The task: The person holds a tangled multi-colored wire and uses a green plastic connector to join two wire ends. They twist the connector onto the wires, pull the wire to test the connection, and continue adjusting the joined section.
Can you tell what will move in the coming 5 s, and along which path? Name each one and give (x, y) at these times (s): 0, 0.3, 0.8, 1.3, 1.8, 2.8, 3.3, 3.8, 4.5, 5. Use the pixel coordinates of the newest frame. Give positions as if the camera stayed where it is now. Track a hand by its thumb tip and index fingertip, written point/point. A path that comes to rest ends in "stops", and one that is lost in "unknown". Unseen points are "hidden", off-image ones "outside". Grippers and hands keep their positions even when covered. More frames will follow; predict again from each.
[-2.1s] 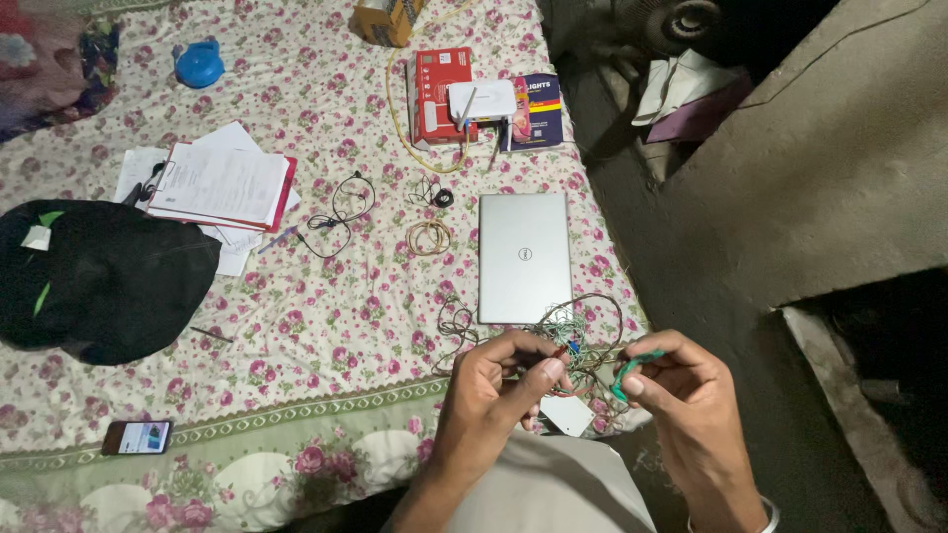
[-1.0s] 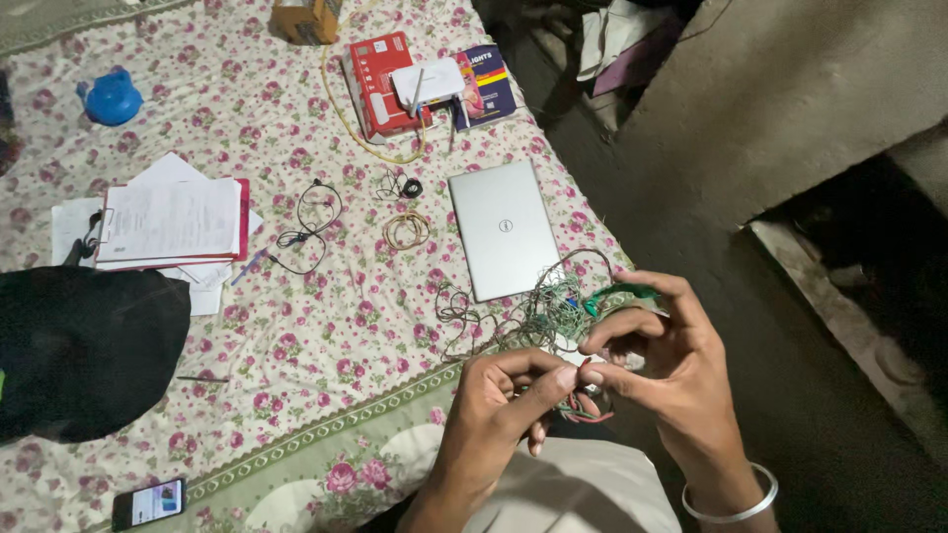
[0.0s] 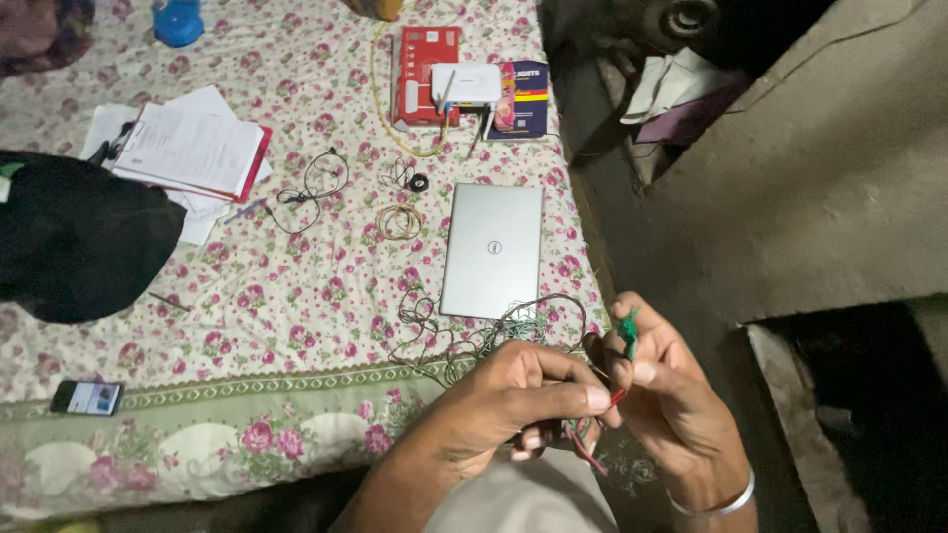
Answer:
tangled multi-colored wire: (590, 417) (608, 400) (632, 375) (604, 333) (611, 323) (606, 332) (621, 338) (626, 346) (613, 346) (634, 356)
green plastic strip connector: (628, 333) (662, 313) (687, 271) (677, 315) (678, 305) (692, 311) (699, 294) (688, 297) (713, 296) (712, 291)
left hand: (597, 398)/(608, 419) (616, 371)/(633, 388) (638, 347)/(649, 363) (528, 290)/(553, 277) (590, 321)/(585, 304) (571, 330)/(571, 314) (586, 343)/(590, 330) (605, 347)/(612, 336) (596, 315)/(607, 322) (647, 372)/(639, 364)
right hand: (636, 365)/(618, 314) (701, 365)/(659, 303) (691, 283)/(678, 267) (650, 344)/(678, 300) (654, 332)/(681, 290) (670, 328)/(695, 297) (666, 347)/(704, 280) (655, 351)/(688, 283) (675, 333)/(716, 275) (677, 338)/(713, 270)

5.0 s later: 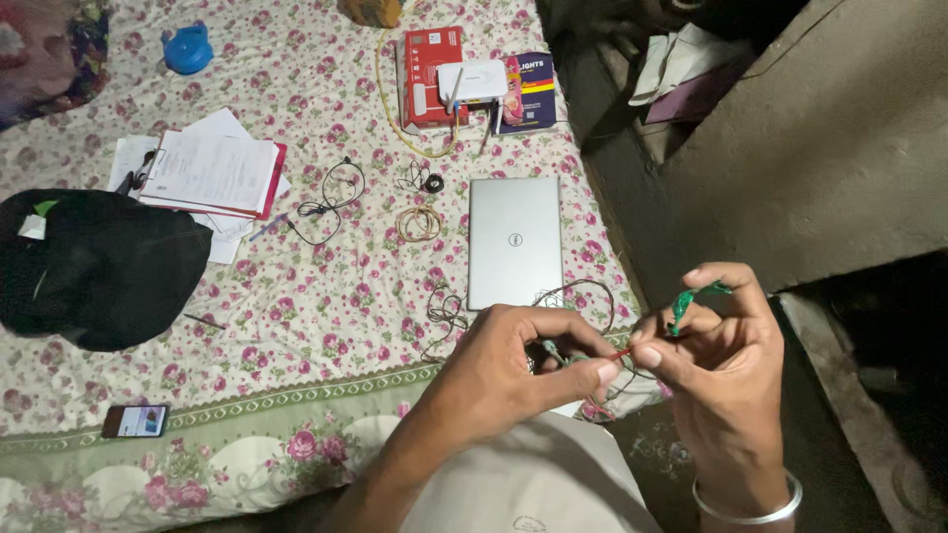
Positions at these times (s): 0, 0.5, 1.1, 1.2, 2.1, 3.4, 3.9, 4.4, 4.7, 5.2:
tangled multi-colored wire: (604, 360) (585, 363) (584, 363) (586, 362) (603, 365) (601, 385) (600, 390) (600, 392) (596, 392) (580, 367)
green plastic strip connector: (687, 299) (693, 265) (687, 305) (684, 328) (661, 364) (646, 346) (644, 348) (640, 345) (642, 349) (663, 382)
left hand: (613, 375)/(609, 367) (591, 342)/(591, 345) (584, 350)/(577, 353) (586, 348)/(578, 349) (607, 357)/(600, 361) (627, 358)/(628, 343) (628, 363)/(626, 351) (628, 363)/(622, 352) (622, 361)/(624, 352) (585, 319)/(586, 315)
right hand: (650, 345)/(691, 279) (687, 285)/(694, 255) (686, 331)/(697, 299) (682, 354)/(687, 323) (680, 359)/(704, 344) (651, 353)/(678, 350) (652, 352)/(681, 351) (646, 355)/(680, 357) (644, 358)/(679, 363) (677, 386)/(705, 382)

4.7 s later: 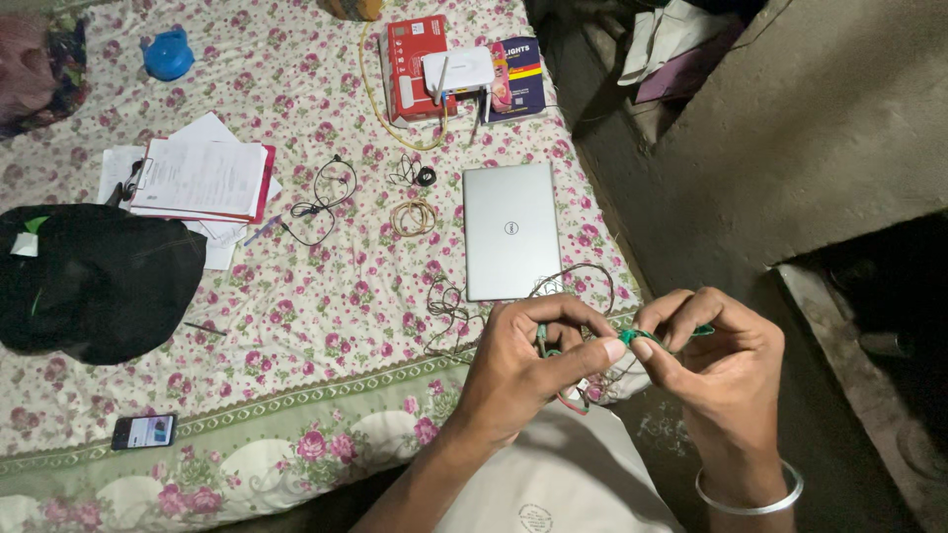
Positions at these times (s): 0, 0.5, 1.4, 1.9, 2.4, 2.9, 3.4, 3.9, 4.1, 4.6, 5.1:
tangled multi-colored wire: (588, 382) (570, 359) (583, 388) (569, 386) (567, 374) (573, 389) (569, 382) (579, 385) (569, 383) (562, 367) (574, 383)
green plastic strip connector: (633, 336) (654, 369) (627, 354) (612, 355) (617, 319) (657, 349) (619, 344) (620, 347) (623, 351) (639, 338) (616, 344)
left hand: (611, 351)/(614, 341) (573, 310)/(574, 305) (613, 369)/(614, 354) (585, 349)/(587, 348) (577, 333)/(578, 333) (604, 362)/(607, 356) (584, 332)/(605, 342) (600, 356)/(600, 351) (586, 346)/(587, 340) (574, 342)/(581, 317) (596, 350)/(595, 346)
right hand: (635, 346)/(670, 348) (668, 372)/(697, 367) (642, 360)/(675, 362) (623, 375)/(659, 370) (655, 344)/(646, 305) (657, 355)/(637, 286) (626, 359)/(626, 338) (619, 359)/(616, 330) (615, 365)/(612, 321) (649, 343)/(643, 327) (628, 351)/(621, 337)

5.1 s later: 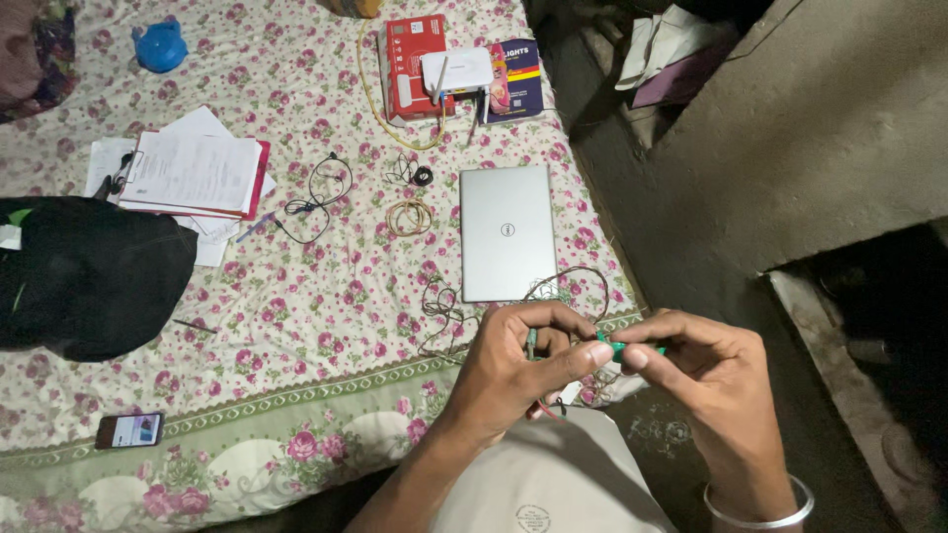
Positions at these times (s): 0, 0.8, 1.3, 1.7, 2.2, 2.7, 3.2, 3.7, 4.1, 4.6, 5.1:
tangled multi-colored wire: (575, 385) (577, 366) (574, 373) (570, 368) (560, 358) (523, 364) (517, 365) (520, 360) (527, 360) (545, 364) (570, 367)
green plastic strip connector: (618, 346) (634, 333) (636, 342) (613, 332) (606, 339) (546, 337) (535, 336) (538, 332) (539, 333) (617, 339) (604, 355)
left hand: (599, 352)/(596, 348) (606, 363)/(603, 348) (597, 340)/(595, 337) (591, 342)/(583, 338) (578, 338)/(567, 346) (525, 340)/(513, 351) (515, 344)/(518, 346) (518, 340)/(516, 347) (526, 338)/(522, 349) (519, 336)/(536, 334) (571, 376)/(560, 337)
right hand: (629, 354)/(621, 339) (640, 328)/(646, 329) (619, 330)/(630, 321) (623, 328)/(628, 323) (600, 336)/(601, 336) (554, 341)/(545, 330) (538, 339)/(533, 325) (543, 330)/(545, 332) (555, 333)/(556, 331) (632, 345)/(629, 352) (616, 341)/(609, 351)

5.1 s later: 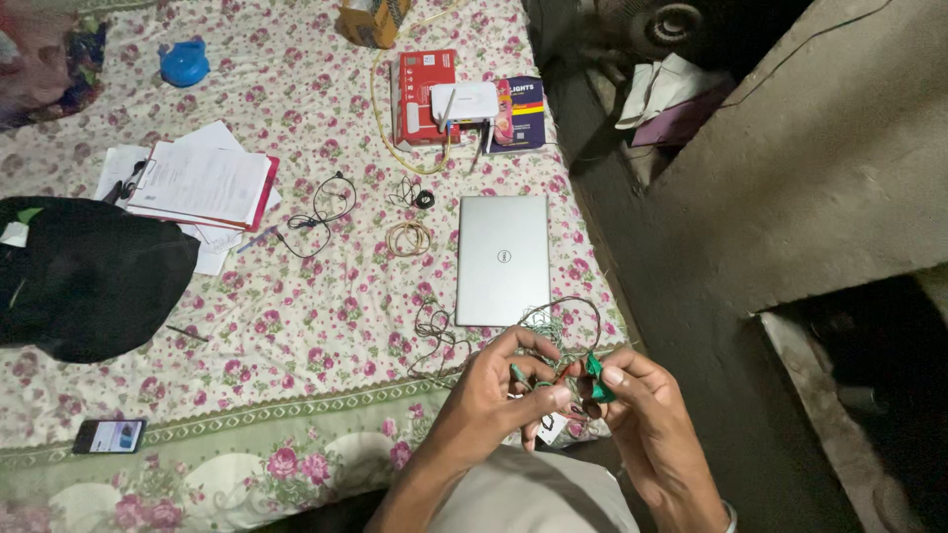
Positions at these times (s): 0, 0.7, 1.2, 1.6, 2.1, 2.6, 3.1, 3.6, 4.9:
tangled multi-colored wire: (563, 388) (551, 380) (546, 373) (546, 372) (545, 371) (542, 374) (548, 387) stops
green plastic strip connector: (597, 378) (600, 372) (605, 360) (594, 369) (597, 397) (573, 373) stops
left hand: (563, 395)/(554, 358) (545, 368)/(548, 359) (537, 360)/(545, 358) (535, 361)/(543, 356) (534, 357)/(541, 357) (544, 370)/(551, 358) (563, 383)/(563, 368) (565, 383)/(564, 373) (561, 370)/(569, 366)
right hand: (608, 365)/(602, 374) (614, 372)/(595, 359) (633, 347)/(597, 354) (615, 375)/(600, 350) (594, 420)/(609, 401) (577, 399)/(580, 368) (580, 382)/(582, 373) (586, 378)/(583, 374) (584, 373)/(583, 371)

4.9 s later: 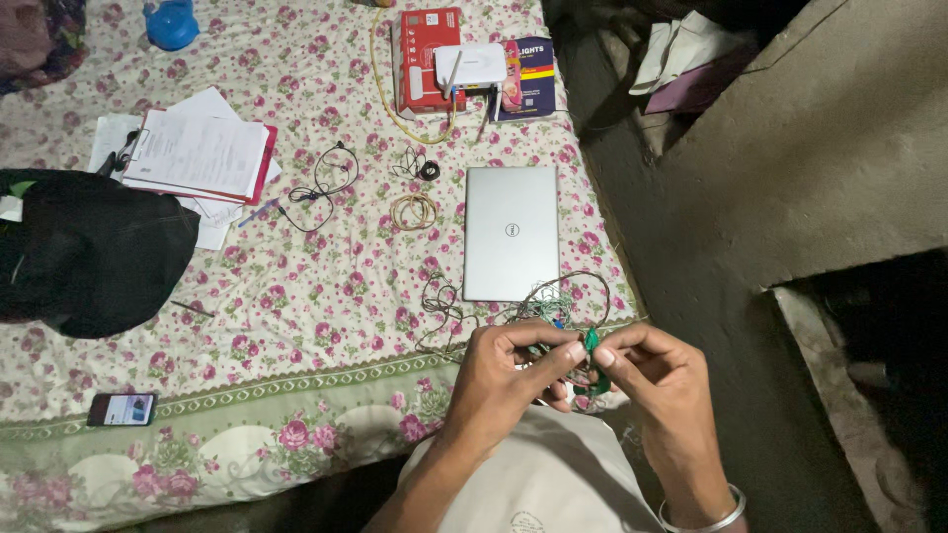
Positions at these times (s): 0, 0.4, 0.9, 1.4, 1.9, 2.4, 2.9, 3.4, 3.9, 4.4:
green plastic strip connector: (592, 355) (588, 350) (586, 343) (586, 337) (585, 359) (588, 355) (571, 351) (587, 338) (604, 341) (605, 358)
left hand: (579, 352)/(586, 347) (572, 348)/(579, 346) (574, 346)/(579, 343) (576, 347)/(577, 335) (579, 355)/(580, 346) (582, 369)/(581, 343) (566, 330)/(566, 333) (571, 334)/(575, 336) (581, 350)/(583, 351) (591, 393)/(581, 385)
right hand: (601, 354)/(599, 351) (595, 354)/(594, 352) (593, 357)/(596, 341) (590, 361)/(607, 325) (602, 358)/(604, 333) (597, 359)/(610, 345) (633, 338)/(619, 318) (591, 357)/(593, 343) (606, 360)/(583, 332) (620, 332)/(601, 304)

